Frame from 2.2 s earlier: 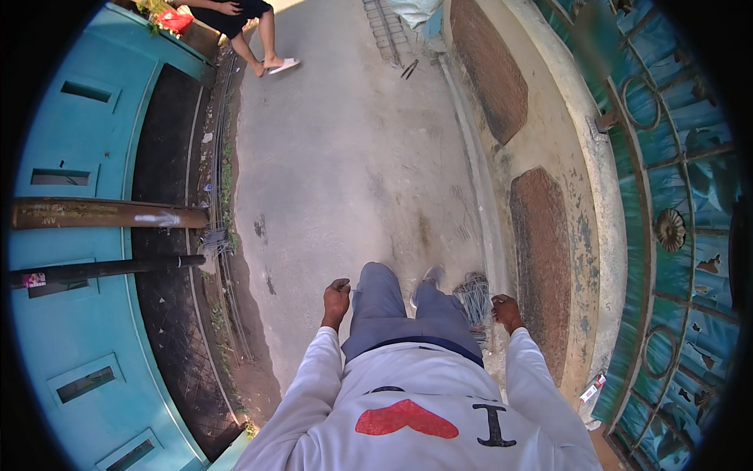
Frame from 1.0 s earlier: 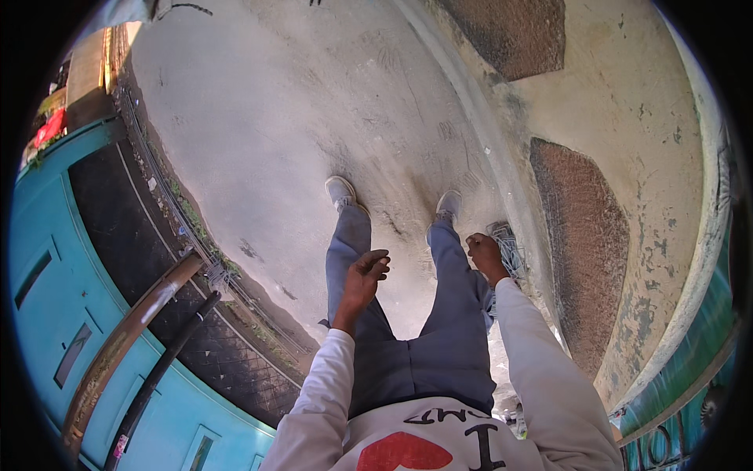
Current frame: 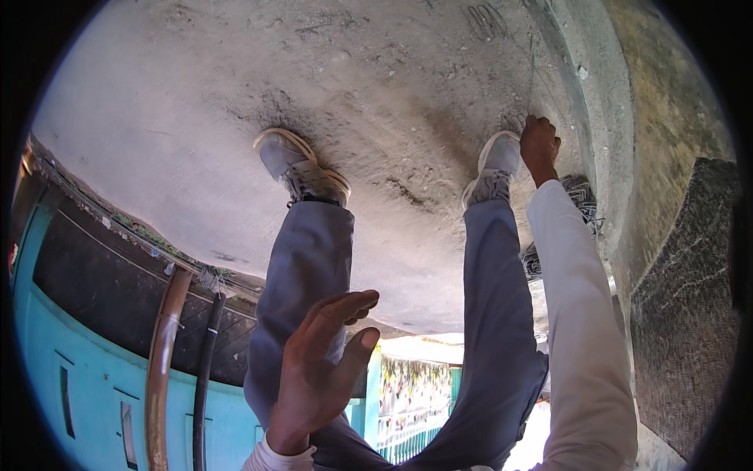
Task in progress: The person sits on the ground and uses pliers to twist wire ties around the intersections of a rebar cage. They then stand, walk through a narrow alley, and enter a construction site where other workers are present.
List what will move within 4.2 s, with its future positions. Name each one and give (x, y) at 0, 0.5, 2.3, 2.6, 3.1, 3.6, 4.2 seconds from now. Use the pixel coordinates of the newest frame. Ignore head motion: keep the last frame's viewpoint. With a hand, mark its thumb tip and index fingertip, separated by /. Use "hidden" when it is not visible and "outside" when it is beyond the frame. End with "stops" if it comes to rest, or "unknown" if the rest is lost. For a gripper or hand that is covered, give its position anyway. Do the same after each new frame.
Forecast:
bundle of thin wire ties: (526, 115) (456, 128) (326, 9) outside (495, 134) (517, 213) (520, 241)
left hand: (380, 335)/(371, 298) (380, 310)/(375, 279) (291, 299)/(291, 263) outside/(234, 6) (276, 31)/(269, 22) (280, 37)/(274, 34) (296, 41)/(282, 38)
right hand: (531, 133)/(531, 125) (462, 132)/(460, 133) (348, 7)/(342, 7) outside/(346, 1) (516, 137)/(512, 157) (534, 211)/(518, 221) (542, 231)/(524, 237)

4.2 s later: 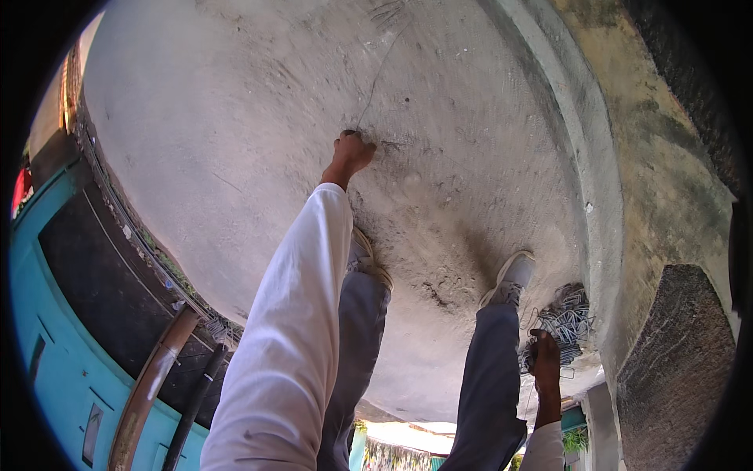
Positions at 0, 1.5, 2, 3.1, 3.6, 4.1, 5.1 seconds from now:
bundle of thin wire ties: (533, 339) outside hidden hidden hidden hidden hidden
left hand: (374, 147)/(359, 137) outside unknown
right hand: (545, 331)/(530, 336) outside unknown

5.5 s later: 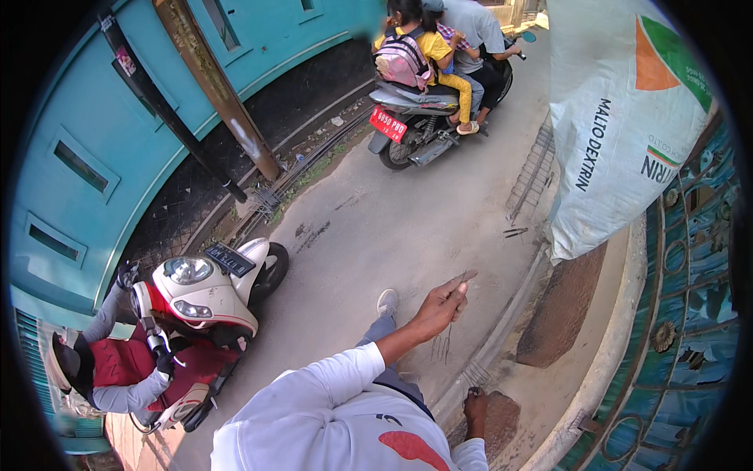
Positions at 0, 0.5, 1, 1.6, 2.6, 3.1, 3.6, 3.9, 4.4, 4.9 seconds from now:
bundle of thin wire ties: (475, 384) (471, 375) (467, 366) (467, 324) (484, 191) (492, 219) (503, 191) (528, 169) (541, 159) (529, 152)
single thin wire strand: (456, 294) (455, 291) (421, 232) (365, 176) (382, 160) (409, 119) (432, 104) (436, 109) (461, 102) (479, 76)
left hand: (466, 285)/(473, 274) (459, 288)/(470, 287) (421, 228)/(431, 239) (365, 172)/(372, 181) (385, 156)/(381, 163) (411, 117)/(408, 123) (434, 102)/(431, 108) (437, 107)/(436, 113) (462, 101)/(462, 105) (481, 75)/(480, 79)
right hand: (470, 390)/(471, 390) (459, 416)/(459, 417) (461, 372)/(461, 372) (465, 321)/(464, 323) (482, 194)/(481, 198) (493, 216)/(491, 219) (500, 190)/(498, 193) (528, 168)/(527, 171) (541, 157)/(541, 160) (530, 150)/(528, 152)

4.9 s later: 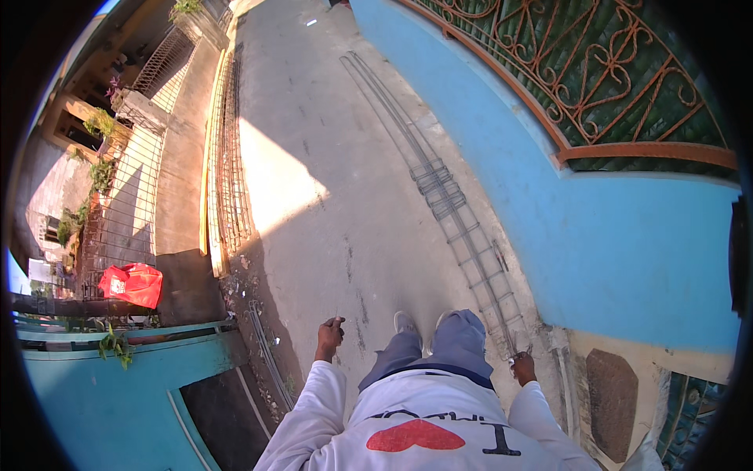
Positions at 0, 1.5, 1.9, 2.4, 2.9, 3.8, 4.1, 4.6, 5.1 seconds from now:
bundle of thin wire ties: (514, 359) (377, 138) (386, 135) (409, 154) (446, 259) (454, 236) (430, 246) (413, 271) (465, 333)
single thin wire strand: (340, 321) (362, 113) (382, 117) (409, 133) hidden hidden hidden (395, 188) (473, 317)
left hand: (339, 317)/(345, 321) (364, 106)/(375, 117) (385, 110)/(390, 122) (415, 132)/(418, 142) (366, 201)/(355, 204) (370, 203)/(366, 206) (367, 186)/(365, 186) (396, 189)/(394, 191) (475, 318)/(475, 321)
right hand: (514, 356)/(513, 357) (376, 138)/(376, 138) (385, 136)/(386, 140) (411, 155)/(409, 158) (445, 267)/(442, 267) (452, 235)/(450, 236) (430, 247)/(429, 249) (419, 257)/(421, 254) (464, 328)/(473, 326)

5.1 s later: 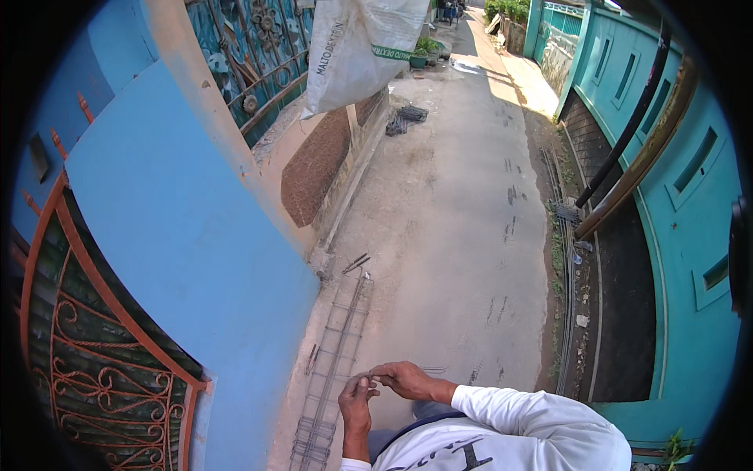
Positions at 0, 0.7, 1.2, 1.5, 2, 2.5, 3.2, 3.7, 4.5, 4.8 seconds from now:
bundle of thin wire ties: (382, 374) (483, 276) (497, 282) (516, 174) (501, 151) (523, 140) (491, 94) (485, 85) (438, 61) (415, 52)
single thin wire strand: (367, 380) (385, 204) (396, 206) (411, 184) (421, 136) (438, 100) (434, 90) (423, 78) (398, 68) (375, 58)
left hand: (365, 380)/(368, 374) (388, 204)/(388, 206) (400, 209)/(399, 212) (415, 183)/(415, 186) (423, 134)/(423, 138) (438, 99)/(436, 102) (435, 89)/(436, 91) (426, 78)/(425, 80) (399, 67)/(399, 69) (379, 59)/(379, 60)
right hand: (380, 380)/(372, 374) (481, 276)/(481, 278) (498, 284)/(496, 287) (515, 172)/(514, 177) (500, 149)/(500, 153) (516, 138)/(516, 142) (488, 92)/(488, 95) (483, 84)/(483, 86) (434, 61)/(434, 63) (411, 51)/(412, 54)

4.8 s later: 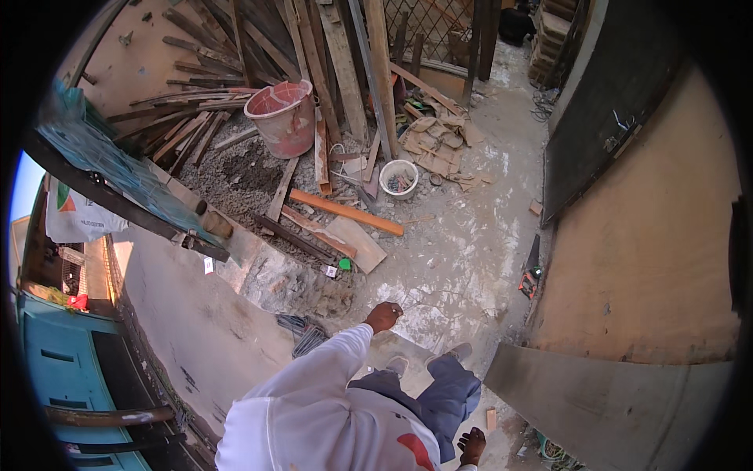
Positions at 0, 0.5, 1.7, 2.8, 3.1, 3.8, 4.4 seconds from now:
bundle of thin wire ties: (464, 440) (536, 340) (535, 238) (549, 168) (560, 152) (553, 109) (547, 75)
single thin wire strand: (418, 306) (392, 295) (403, 224) (464, 147) (472, 100) (483, 90) (492, 73)
left hand: (398, 315)/(399, 315) (393, 300)/(394, 302) (406, 221)/(406, 225) (467, 146)/(467, 150) (475, 100)/(475, 104) (485, 89)/(485, 92) (495, 74)/(494, 76)
right hand: (473, 429)/(470, 428) (538, 329)/(534, 330) (533, 232)/(531, 237) (546, 163)/(544, 169) (559, 147)/(557, 152) (549, 106)/(549, 109) (545, 73)/(545, 76)

